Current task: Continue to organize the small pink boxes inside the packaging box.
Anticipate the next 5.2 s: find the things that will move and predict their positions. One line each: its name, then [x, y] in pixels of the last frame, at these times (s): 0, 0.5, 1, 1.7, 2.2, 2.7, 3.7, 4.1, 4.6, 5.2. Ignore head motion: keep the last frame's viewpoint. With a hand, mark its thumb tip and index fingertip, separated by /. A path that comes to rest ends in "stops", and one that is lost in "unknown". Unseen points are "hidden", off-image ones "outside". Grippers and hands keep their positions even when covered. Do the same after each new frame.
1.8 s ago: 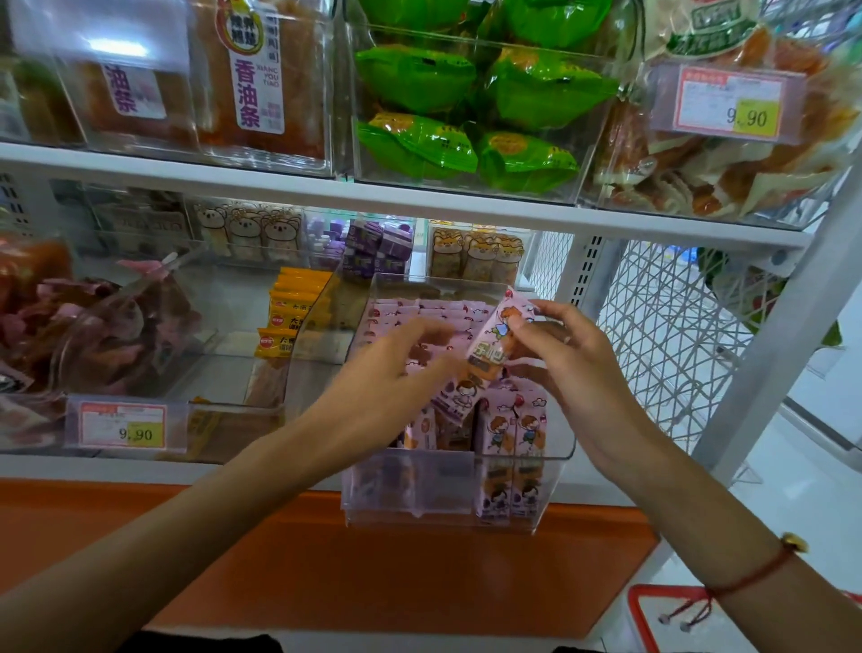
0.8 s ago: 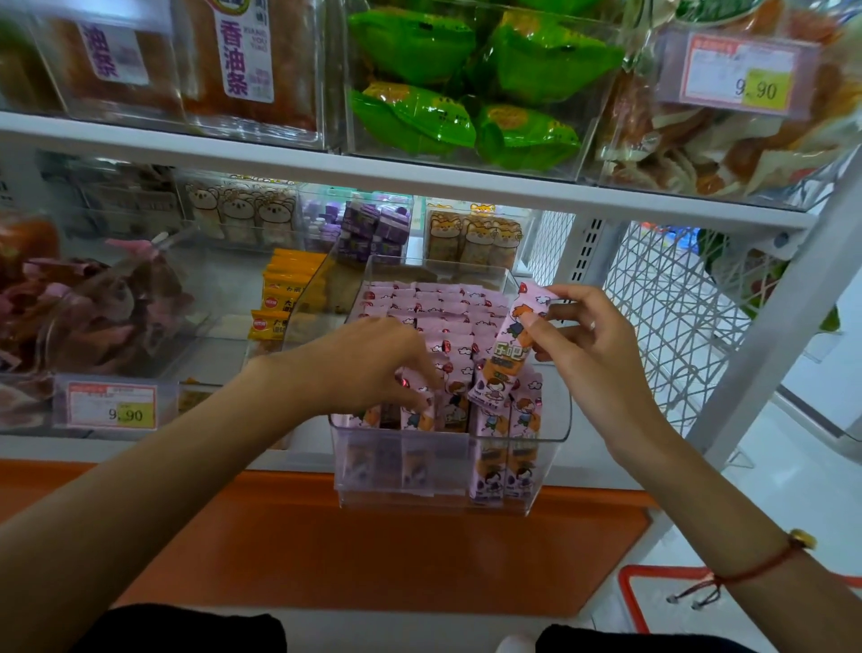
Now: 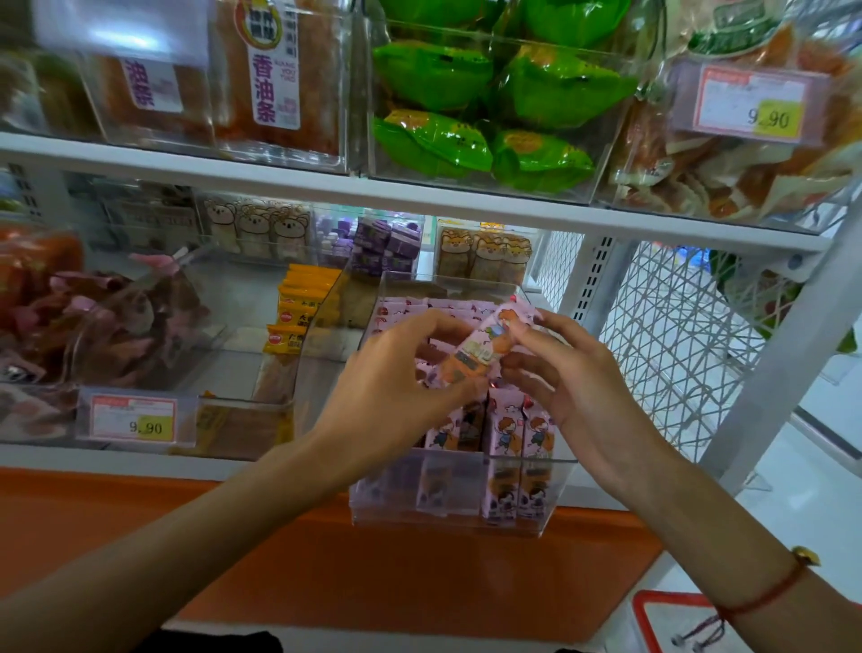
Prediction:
small pink cartoon snack box: [481, 350] [487, 342] [483, 353] [484, 343] [488, 346] [503, 341] [475, 428] stops
left hand: [491, 376]/[482, 330] [491, 368]/[489, 312] [476, 328]/[485, 340] [471, 349]/[509, 319] [473, 363]/[483, 343] [499, 357]/[496, 327] [458, 423]/[470, 369] [472, 381]/[478, 345] [477, 301]/[482, 300] [478, 258]/[475, 258]
right hand: [508, 323]/[504, 308] [473, 365]/[492, 309] [506, 336]/[492, 308] [483, 364]/[496, 303] [493, 343]/[485, 290] [513, 331]/[524, 275] [463, 415]/[459, 389] [551, 370]/[553, 323] [555, 368]/[556, 346] [555, 370]/[557, 347]

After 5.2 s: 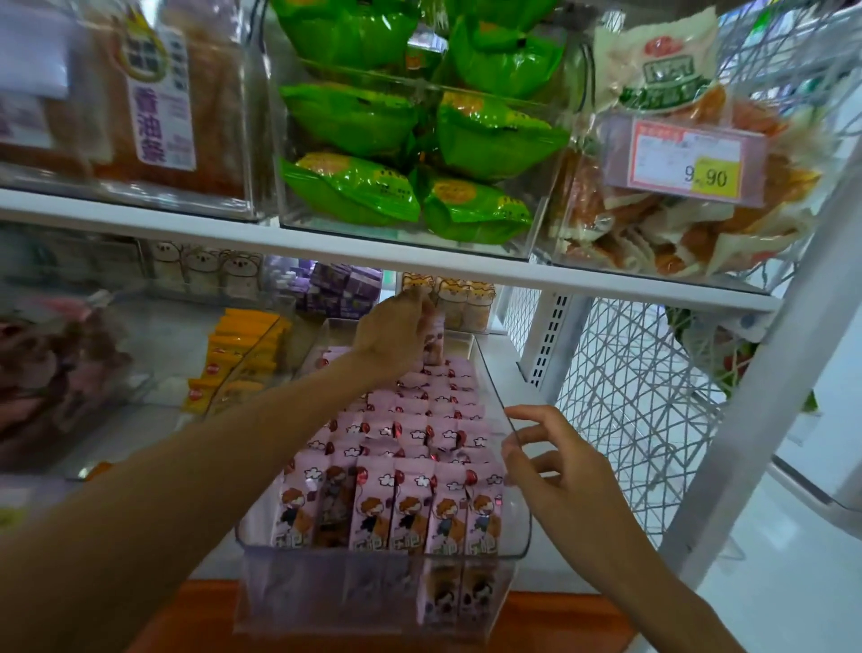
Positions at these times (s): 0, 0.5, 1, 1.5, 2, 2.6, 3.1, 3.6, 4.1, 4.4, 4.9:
small pink cartoon snack box: [432, 337] [383, 389] [432, 419] [421, 418] [417, 448] [403, 415] [397, 397] [424, 396] [407, 322] [422, 334] [438, 340]
left hand: [426, 306]/[424, 306] [341, 330]/[348, 340] [397, 483]/[394, 407] [403, 445]/[413, 370] [414, 427]/[425, 462] [404, 458]/[410, 393] [412, 436]/[391, 378] [402, 408]/[391, 372] [424, 329]/[391, 314] [438, 343]/[416, 320] [449, 338]/[436, 307]
right hand: [499, 440]/[499, 415] [366, 423]/[404, 352] [394, 426]/[427, 404] [426, 415]/[445, 388] [433, 406]/[436, 396] [408, 463]/[428, 391] [381, 451]/[418, 395] [459, 402]/[458, 380] [497, 435]/[499, 400] [498, 441]/[495, 405] [507, 455]/[502, 413]

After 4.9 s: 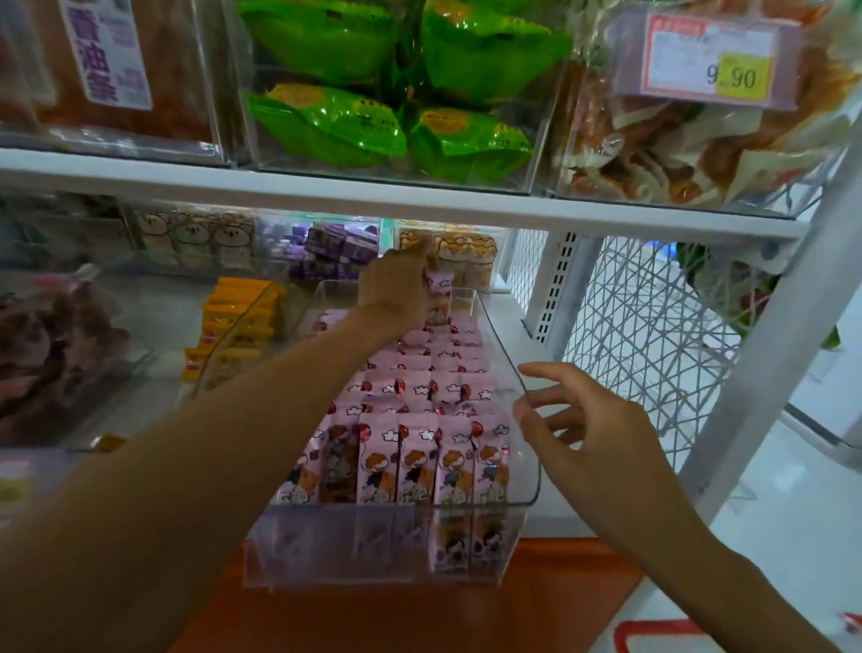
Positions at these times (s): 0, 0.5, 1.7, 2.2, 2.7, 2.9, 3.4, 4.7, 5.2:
small pink cartoon snack box: [438, 296] [438, 331] hidden hidden hidden hidden hidden hidden hidden
small pink cartoon snack box: hidden hidden [432, 377] [440, 356] [418, 356] [415, 376] [394, 356] [396, 290] [420, 313]
left hand: [449, 293]/[434, 262] [446, 314]/[444, 313] [394, 366]/[390, 338] [425, 393]/[420, 338] [403, 356]/[426, 363] [408, 365]/[428, 394] [389, 380]/[416, 327] [380, 322]/[361, 260] [421, 326]/[415, 288]
right hand: [512, 405]/[507, 363] [515, 404]/[512, 375] [418, 364]/[419, 363] [422, 363]/[415, 345] [438, 342]/[430, 330] [427, 346]/[418, 355] [402, 376]/[407, 326] [534, 322]/[525, 320] [502, 370]/[501, 351]

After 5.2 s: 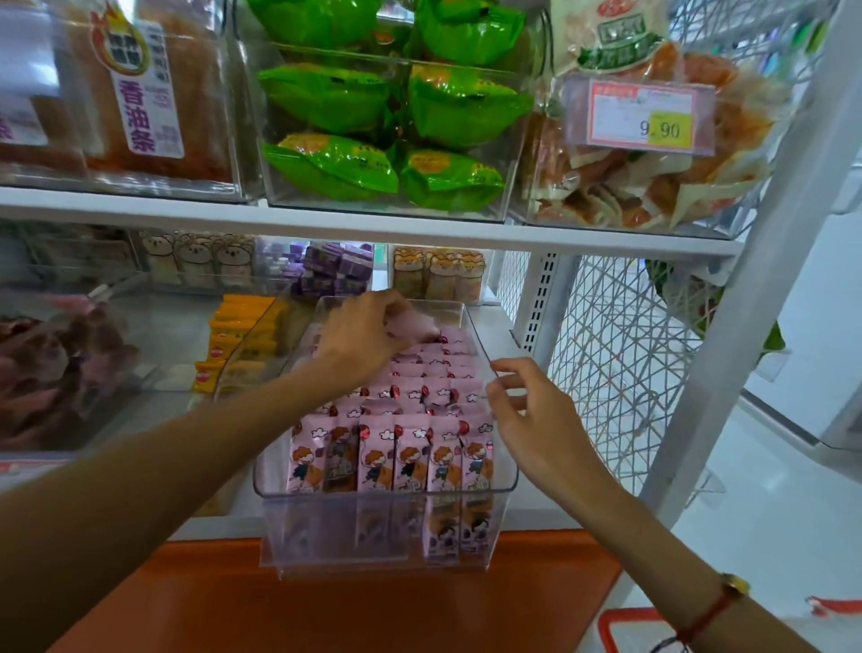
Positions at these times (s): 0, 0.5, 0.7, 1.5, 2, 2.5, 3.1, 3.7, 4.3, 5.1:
small pink cartoon snack box: [412, 324] [427, 317] [429, 337] hidden hidden hidden hidden hidden hidden hidden
small pink cartoon snack box: hidden hidden hidden [433, 327] [398, 335] [419, 359] [418, 357] [393, 350] [400, 367] [377, 349]
left hand: [414, 336]/[407, 303] [435, 316]/[429, 297] [435, 339]/[428, 342] [436, 319]/[430, 317] [369, 283]/[378, 289] [408, 404]/[404, 345] [399, 381]/[404, 345] [394, 383]/[392, 331] [393, 361]/[413, 378] [380, 350]/[367, 338]
right hand: [485, 374]/[485, 357] [485, 373]/[483, 357] [483, 373]/[484, 359] [482, 390]/[490, 367] [432, 365]/[440, 326] [398, 363]/[394, 369] [417, 353]/[426, 332] [396, 382]/[406, 327] [408, 355]/[417, 323] [391, 380]/[416, 332]

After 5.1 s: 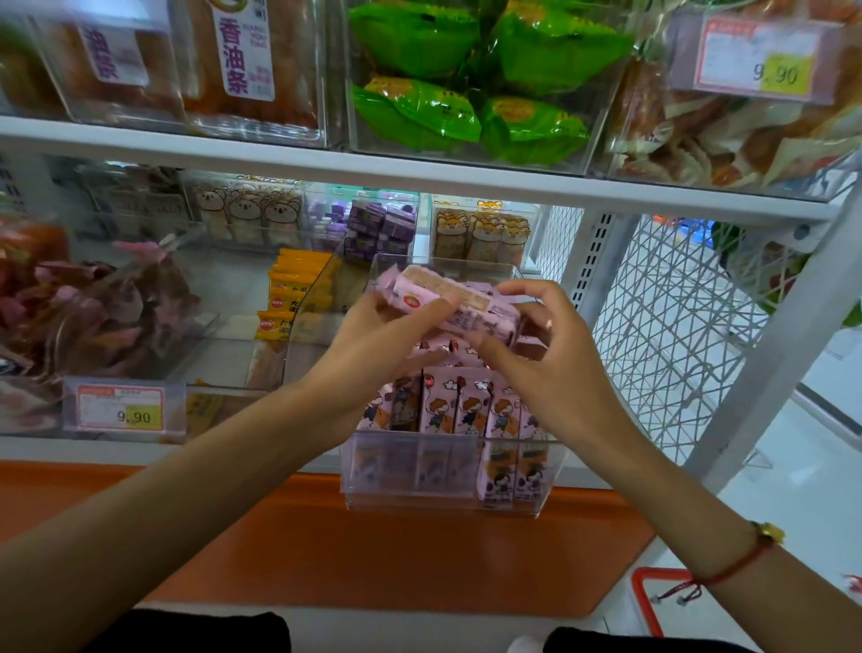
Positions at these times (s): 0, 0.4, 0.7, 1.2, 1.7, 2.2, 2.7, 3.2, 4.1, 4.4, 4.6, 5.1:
small pink cartoon snack box: [451, 302] [492, 306] [454, 255] [468, 290] [487, 291] hidden hidden hidden hidden hidden hidden hidden
small pink cartoon snack box: hidden hidden hidden hidden hidden hidden [485, 297] [458, 309] [487, 312] [479, 310] [485, 305] [471, 321]
left hand: [457, 302]/[435, 293] [474, 327]/[466, 284] [440, 268]/[424, 251] [470, 295]/[464, 263] [502, 298]/[486, 274] [494, 298]/[495, 290] [489, 273]/[486, 274] [447, 270]/[453, 263] [463, 340]/[478, 301] [496, 349]/[477, 285] [484, 338]/[482, 282] [460, 341]/[469, 283]
right hand: [466, 331]/[491, 286] [534, 291]/[538, 284] [544, 318]/[544, 291] [545, 345]/[547, 313] [545, 344]/[544, 317] [540, 362]/[542, 312] [555, 349]/[565, 348] [457, 338]/[465, 276] [482, 324]/[470, 300] [475, 309]/[489, 284] [495, 298]/[495, 266] [464, 349]/[476, 293]

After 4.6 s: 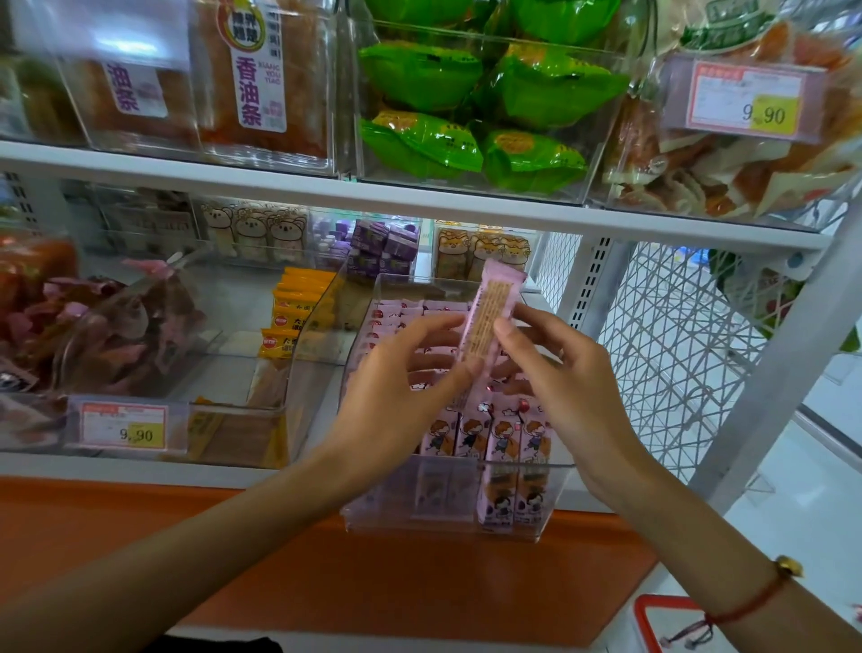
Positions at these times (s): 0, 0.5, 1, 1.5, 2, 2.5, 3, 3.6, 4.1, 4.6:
small pink cartoon snack box: [486, 330] [472, 345] [471, 370] [459, 320] [508, 337] [467, 314] [579, 295] [503, 302] [485, 339] hidden
left hand: [485, 363]/[483, 306] [461, 364]/[471, 308] [468, 339]/[474, 374] [468, 335]/[448, 293] [487, 371]/[488, 309] [456, 318]/[460, 294] [478, 324]/[491, 310] [471, 342]/[486, 340] [467, 343]/[479, 334] [496, 344]/[491, 339]
right hand: [496, 323]/[496, 291] [465, 373]/[477, 319] [481, 344]/[468, 345] [452, 376]/[468, 280] [547, 320]/[530, 314] [516, 338]/[530, 280] [557, 312]/[580, 272] [482, 317]/[508, 270] [496, 340]/[493, 349] [511, 405]/[488, 376]

